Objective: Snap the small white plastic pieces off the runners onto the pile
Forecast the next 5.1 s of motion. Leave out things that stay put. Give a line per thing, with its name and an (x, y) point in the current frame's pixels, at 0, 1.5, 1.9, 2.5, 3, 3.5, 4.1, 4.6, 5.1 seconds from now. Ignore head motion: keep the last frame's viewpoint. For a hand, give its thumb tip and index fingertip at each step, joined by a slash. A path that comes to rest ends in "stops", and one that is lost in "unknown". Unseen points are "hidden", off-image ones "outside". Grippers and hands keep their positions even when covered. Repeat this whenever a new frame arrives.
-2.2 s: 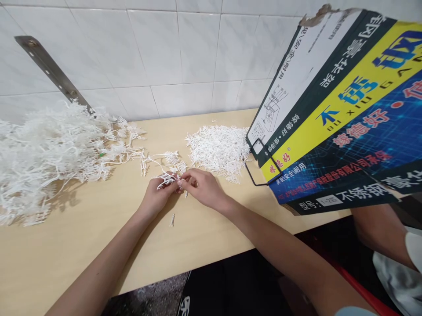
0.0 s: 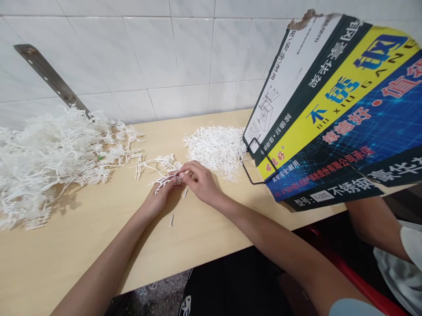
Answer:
white branching plastic runner: (163, 171) (159, 177) (158, 177) (160, 178) (159, 176) (157, 177) (155, 179) (162, 178) (159, 178)
left hand: (178, 177)/(185, 174) (179, 177)/(181, 182) (178, 178)/(182, 183) (182, 185)/(180, 193) (177, 180)/(180, 182) (185, 183)/(183, 191) (177, 185)/(179, 192) (177, 190)/(185, 193) (182, 188)/(181, 186)
right hand: (181, 175)/(181, 172) (184, 178)/(186, 183) (183, 178)/(183, 180) (182, 184)/(184, 188) (181, 175)/(184, 177) (181, 179)/(181, 181) (184, 180)/(182, 182) (186, 180)/(190, 181) (182, 178)/(185, 183)

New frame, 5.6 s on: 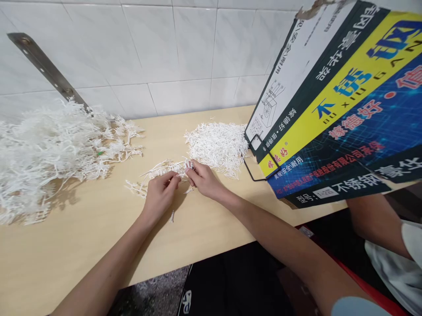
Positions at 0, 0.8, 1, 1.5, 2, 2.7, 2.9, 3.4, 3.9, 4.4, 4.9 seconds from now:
white branching plastic runner: (161, 173) (157, 174) (161, 176) (153, 178) (148, 172) (171, 179) (172, 179) (171, 174) (165, 172) (166, 175) (171, 178)
left hand: (178, 178)/(178, 188) (178, 177)/(173, 188) (181, 176)/(189, 184) (176, 179)/(180, 165) (155, 174)/(157, 156) (173, 173)/(174, 186) (176, 176)/(172, 189) (177, 180)/(171, 184) (173, 174)/(171, 177) (175, 177)/(174, 176) (182, 186)/(179, 181)
right hand: (185, 169)/(192, 176) (192, 170)/(195, 174) (188, 171)/(194, 179) (181, 185)/(171, 184) (181, 191)/(178, 195) (184, 175)/(180, 169) (181, 181)/(181, 182) (181, 177)/(183, 178) (180, 176)/(183, 169) (181, 175)/(181, 172) (186, 178)/(185, 182)

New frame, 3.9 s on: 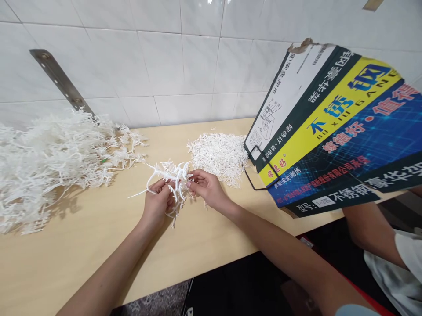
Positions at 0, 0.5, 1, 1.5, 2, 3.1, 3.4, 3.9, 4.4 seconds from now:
white branching plastic runner: (171, 181) (172, 183) (176, 186) (167, 185) (128, 171) (179, 190) (172, 186) (175, 183) (176, 183)
left hand: (179, 183)/(176, 186) (181, 185)/(180, 185) (187, 194)/(184, 189) (179, 180)/(177, 182) (132, 165)/(138, 168) (186, 198)/(185, 197) (184, 188)/(182, 188) (187, 183)/(185, 184) (185, 184)/(185, 183)
right hand: (186, 184)/(188, 178) (187, 184)/(186, 181) (191, 187)/(190, 191) (195, 176)/(191, 171) (167, 252)/(153, 232) (191, 196)/(194, 199) (193, 176)/(190, 171) (187, 184)/(184, 186) (187, 182)/(188, 188)

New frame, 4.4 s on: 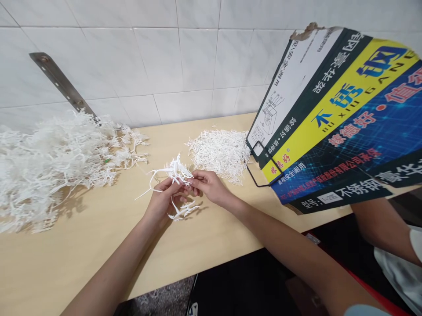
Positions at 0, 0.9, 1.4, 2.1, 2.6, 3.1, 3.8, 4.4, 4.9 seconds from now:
white branching plastic runner: (176, 182) (170, 182) (177, 180) (178, 184) (174, 182) (177, 182) (177, 188) (181, 187) (189, 190)
left hand: (185, 182)/(185, 182) (178, 182)/(178, 183) (182, 179)/(185, 180) (187, 186)/(185, 186) (185, 181)/(182, 181) (189, 183)/(186, 184) (186, 191)/(184, 199) (186, 192)/(186, 198) (187, 192)/(179, 170)
right hand: (187, 180)/(189, 186) (196, 172)/(196, 172) (186, 182)/(184, 181) (192, 182)/(192, 186) (185, 185)/(183, 181) (189, 184)/(189, 190) (202, 184)/(209, 189) (190, 187)/(185, 170) (192, 182)/(196, 186)

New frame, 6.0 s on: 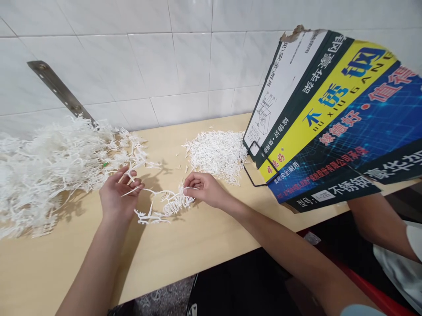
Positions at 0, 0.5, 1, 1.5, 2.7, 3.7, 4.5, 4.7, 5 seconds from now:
white branching plastic runner: (158, 193) (155, 202) (160, 221) (159, 219) (165, 215) (165, 212) (172, 212) stops
left hand: (127, 173)/(129, 169) (129, 186)/(115, 191) (152, 208)/(159, 208) (156, 195)/(157, 200) (182, 175)/(183, 181) (188, 194)/(183, 199) (198, 189)/(188, 199) (198, 191)/(186, 199) (197, 187)/(187, 196)
right hand: (183, 193)/(186, 189) (182, 200)/(176, 198) (178, 219)/(171, 224) (181, 217)/(179, 219) (182, 200)/(182, 201) (187, 186)/(192, 192) (191, 190)/(194, 187) (194, 184)/(196, 190) (195, 179)/(198, 187)

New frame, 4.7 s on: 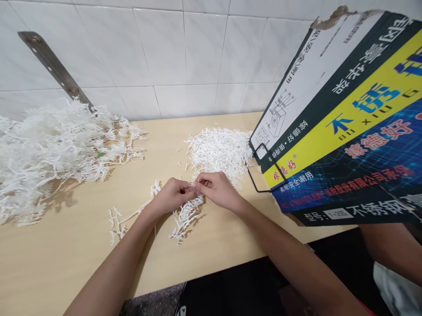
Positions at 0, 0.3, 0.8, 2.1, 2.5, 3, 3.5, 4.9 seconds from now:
left hand: (197, 192)/(183, 199) (196, 188)/(184, 196) (198, 191)/(185, 199) (199, 182)/(191, 193) (193, 176)/(190, 187) (196, 182)/(193, 188) (195, 183)/(192, 190) (191, 193)/(192, 195)
right hand: (193, 184)/(195, 191) (195, 179)/(197, 188) (219, 158)/(215, 160) (212, 166)/(207, 156) (200, 181)/(189, 177) (202, 184)/(199, 188) (200, 186)/(203, 191) (199, 184)/(201, 193)

